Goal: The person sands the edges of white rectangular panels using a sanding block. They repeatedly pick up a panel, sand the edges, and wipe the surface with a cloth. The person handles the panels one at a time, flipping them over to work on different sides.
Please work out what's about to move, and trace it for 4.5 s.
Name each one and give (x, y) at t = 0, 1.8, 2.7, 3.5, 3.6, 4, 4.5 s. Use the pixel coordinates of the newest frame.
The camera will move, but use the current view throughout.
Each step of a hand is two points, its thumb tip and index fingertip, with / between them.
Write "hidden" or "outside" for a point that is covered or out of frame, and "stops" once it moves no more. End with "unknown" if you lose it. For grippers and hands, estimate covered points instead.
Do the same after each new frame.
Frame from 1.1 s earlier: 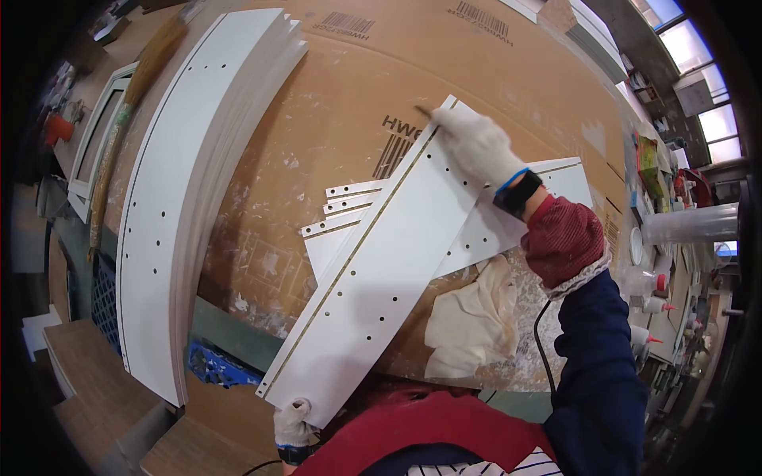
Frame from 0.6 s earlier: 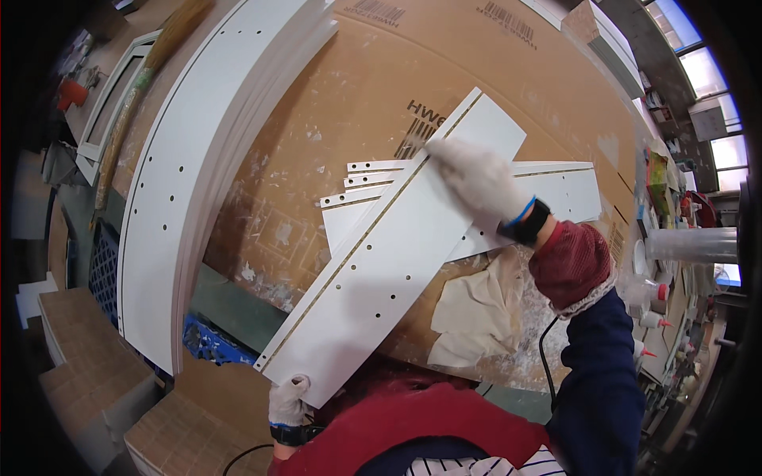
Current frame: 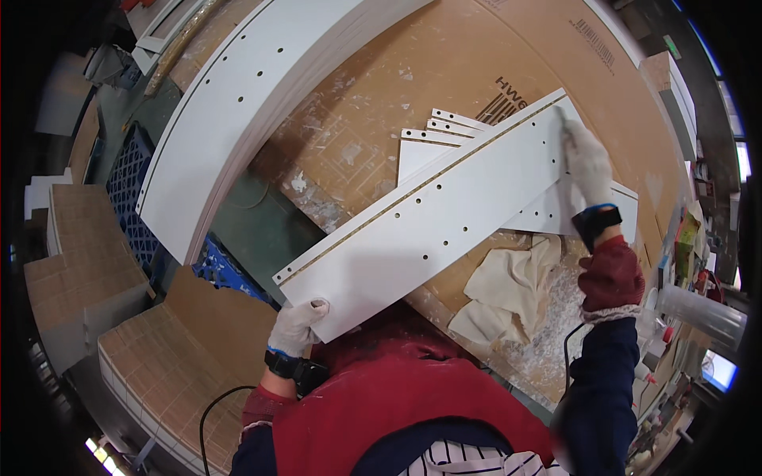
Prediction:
white grooved panel with holes: (438, 214) (407, 95) (258, 45) (259, 35) stops
white grooved panel with holes: (536, 205) (536, 205) (536, 205) (538, 194) (536, 198) (498, 244) (506, 251)
thin metal scraper blade: (561, 117) (485, 290) (488, 280) (583, 204) (581, 202) (565, 222) (572, 181)
left hand: (322, 308)/(328, 278) (236, 290)/(258, 249) (132, 224)/(144, 224) (429, 187)/(406, 158) (432, 193)/(412, 160) (370, 272)/(379, 258) (406, 306)/(414, 285)
right hand: (567, 140)/(565, 135) (493, 307)/(493, 314) (493, 301)/(486, 301) (581, 218)/(576, 211) (581, 218)/(574, 211) (566, 236)/(558, 230) (573, 194)/(575, 192)

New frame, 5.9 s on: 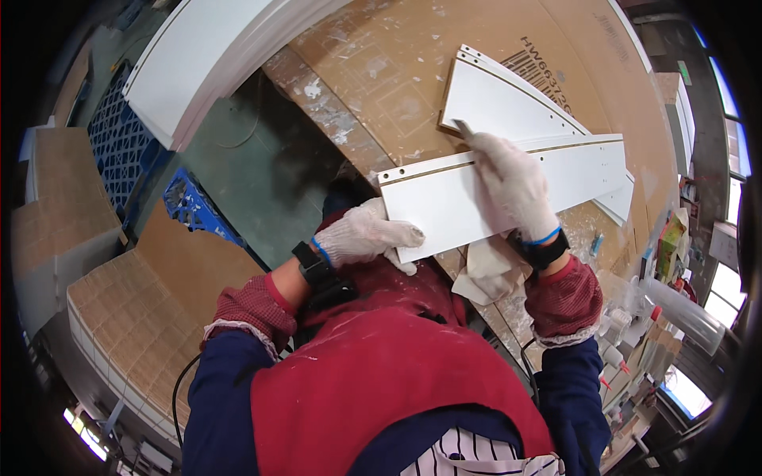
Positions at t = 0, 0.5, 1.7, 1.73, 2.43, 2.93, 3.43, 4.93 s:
white grooved panel with holes: (530, 181) (525, 173) (548, 169) (549, 170) (556, 177) (559, 173) (548, 161) (540, 157)
thin metal scraper blade: (464, 131) (583, 124) hidden hidden (499, 188) (466, 192) (620, 169) (628, 185)
left hand: (417, 239)/(428, 216) (406, 239)/(408, 210) (354, 130)/(416, 157) (354, 130)/(416, 156) (381, 140)/(442, 166) (409, 161)/(439, 169) (411, 189)/(415, 190) (405, 204)/(429, 190)
right hand: (481, 157)/(476, 144) (589, 139)/(589, 133) (429, 247)/(424, 234) (435, 243)/(429, 230) (505, 216)/(506, 191) (480, 221)/(481, 210) (619, 181)/(620, 177) (630, 194)/(631, 193)

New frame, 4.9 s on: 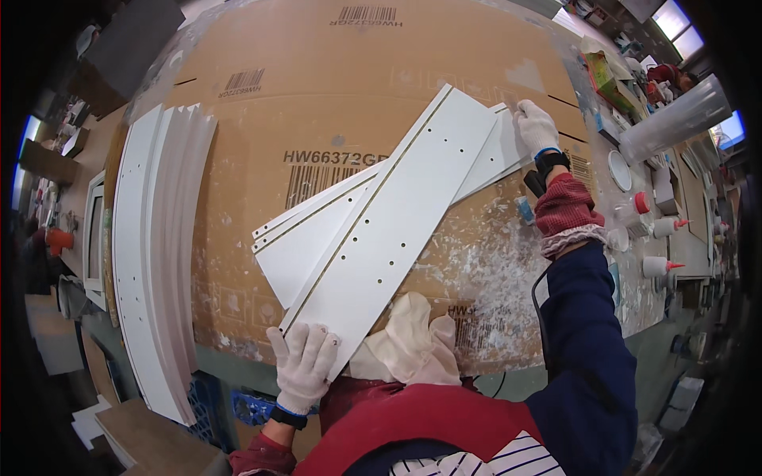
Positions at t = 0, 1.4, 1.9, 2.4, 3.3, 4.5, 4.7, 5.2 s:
white grooved panel with holes: (374, 238) (377, 212) (345, 232) (347, 242) (353, 247) (316, 290) (305, 309) (308, 302)
thin metal scraper blade: (511, 106) (514, 97) (337, 301) (376, 148) (406, 70) (264, 391) (299, 276) (311, 363)
left hand: (328, 358)/(331, 340) (310, 360)/(304, 340) (280, 376)/(289, 361) (298, 386)/(297, 377) (271, 377)/(283, 361) (258, 368)/(284, 338) (249, 371)/(276, 332) (250, 368)/(282, 329)
right hand: (520, 111)/(521, 108) (513, 110)/(511, 111) (369, 307)/(354, 297) (403, 162)/(401, 159) (419, 77)/(421, 74) (290, 377)/(279, 375) (321, 287)/(317, 280) (345, 370)/(328, 368)

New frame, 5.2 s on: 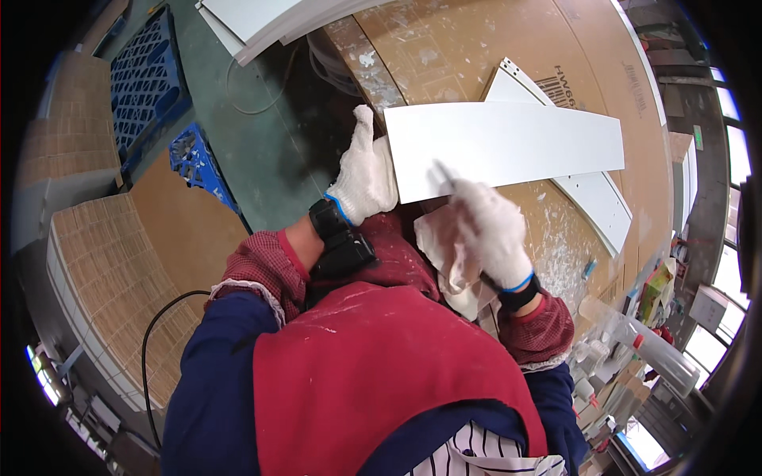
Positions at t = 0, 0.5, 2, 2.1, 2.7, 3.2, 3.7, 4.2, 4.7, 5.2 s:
white grooved panel with holes: (514, 143) (520, 145) (524, 144) (519, 145) (502, 128) (478, 139) (484, 140) (488, 139) (480, 157) (515, 141)
thin metal scraper blade: (444, 174) hidden (552, 235) (553, 242) stops
cream wiping cloth: (455, 256) (455, 256) (455, 256) (455, 256) (455, 256) (455, 256) (467, 253) (546, 166) (571, 153) (357, 183)
left hand: (360, 106)/(434, 122) (389, 103)/(443, 116) (404, 171)/(415, 169) (390, 175)/(401, 174) (347, 171)/(350, 160) (315, 184)/(325, 163) (328, 166)/(334, 160) (337, 167)/(341, 165) (346, 176)/(349, 163) (313, 115)/(391, 134)
right hand: (455, 212)/(448, 195) (454, 225)/(448, 209) (547, 251)/(552, 244) (553, 251)/(563, 244) (475, 193)/(523, 143) (555, 166)/(582, 139) (473, 263)/(478, 237) (565, 157)/(571, 145) (587, 134)/(601, 112) (414, 181)/(376, 167)

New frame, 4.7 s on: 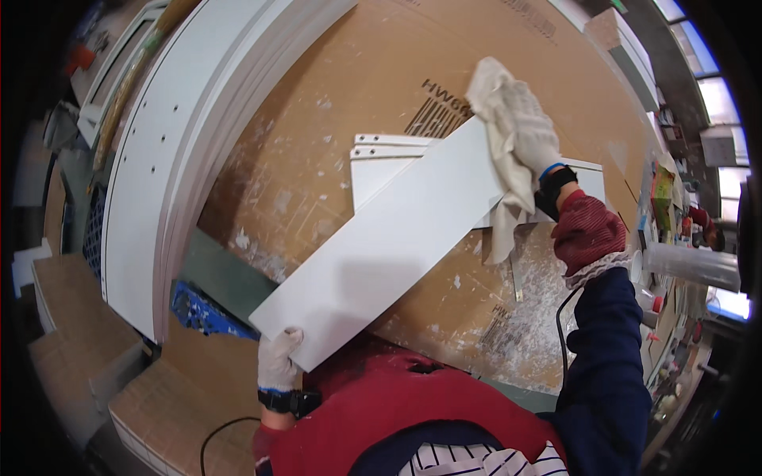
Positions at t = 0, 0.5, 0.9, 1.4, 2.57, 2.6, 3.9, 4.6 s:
white grooved panel with holes: (402, 232) (416, 214) (438, 212) (445, 218) (402, 250) (401, 249) (405, 230) (399, 224)
cream wiping cloth: (500, 149) (300, 347) (400, 340) (449, 358) (439, 191) (418, 206) (541, 180) (584, 187)
left hand: (295, 331)/(293, 313) (239, 307)/(302, 287) (267, 304)/(323, 278) (356, 297)/(368, 299) (247, 299)/(300, 278) (249, 298)/(301, 276) (287, 312)/(293, 303) (291, 313)/(302, 306)
right hand: (503, 123)/(504, 87) (328, 341)/(297, 342) (409, 330)/(382, 332) (461, 337)/(444, 319) (446, 195)/(448, 154) (423, 215)/(420, 173) (558, 139)/(556, 125) (624, 146)/(636, 143)

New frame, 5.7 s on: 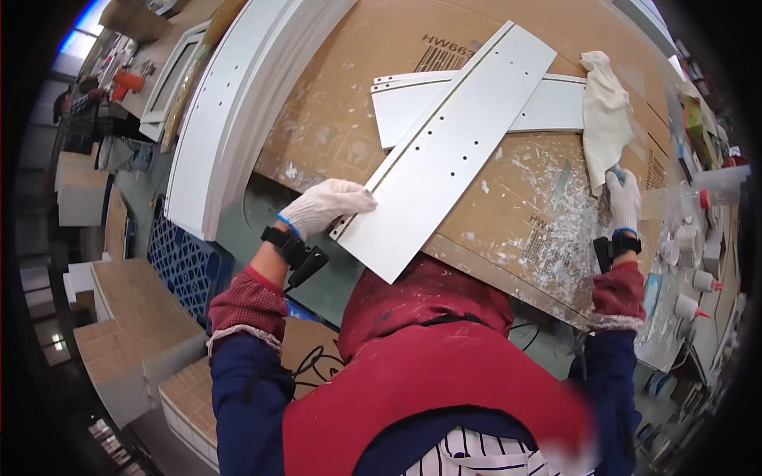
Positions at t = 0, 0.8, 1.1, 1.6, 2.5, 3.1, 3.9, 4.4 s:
white grooved panel with holes: (448, 143) (524, 146) (529, 148) (529, 147) (531, 149) (526, 144) (489, 139) (478, 131)
small blue correction fluid bottle: (618, 175) (530, 300) (530, 295) (533, 294) (526, 298) (526, 300) (544, 277) (558, 240)
left hand: (372, 205)/(372, 211) (517, 230)/(520, 230) (528, 230)/(526, 232) (526, 230)/(525, 234) (523, 239)/(527, 234) (523, 230)/(525, 232) (424, 222)/(440, 213) (374, 232)/(397, 237)
right hand: (611, 175)/(619, 171) (522, 305)/(538, 282) (524, 295)/(539, 279) (525, 292)/(543, 278) (515, 290)/(526, 286) (515, 298)/(525, 292) (540, 280)/(550, 261) (553, 245)/(568, 228)

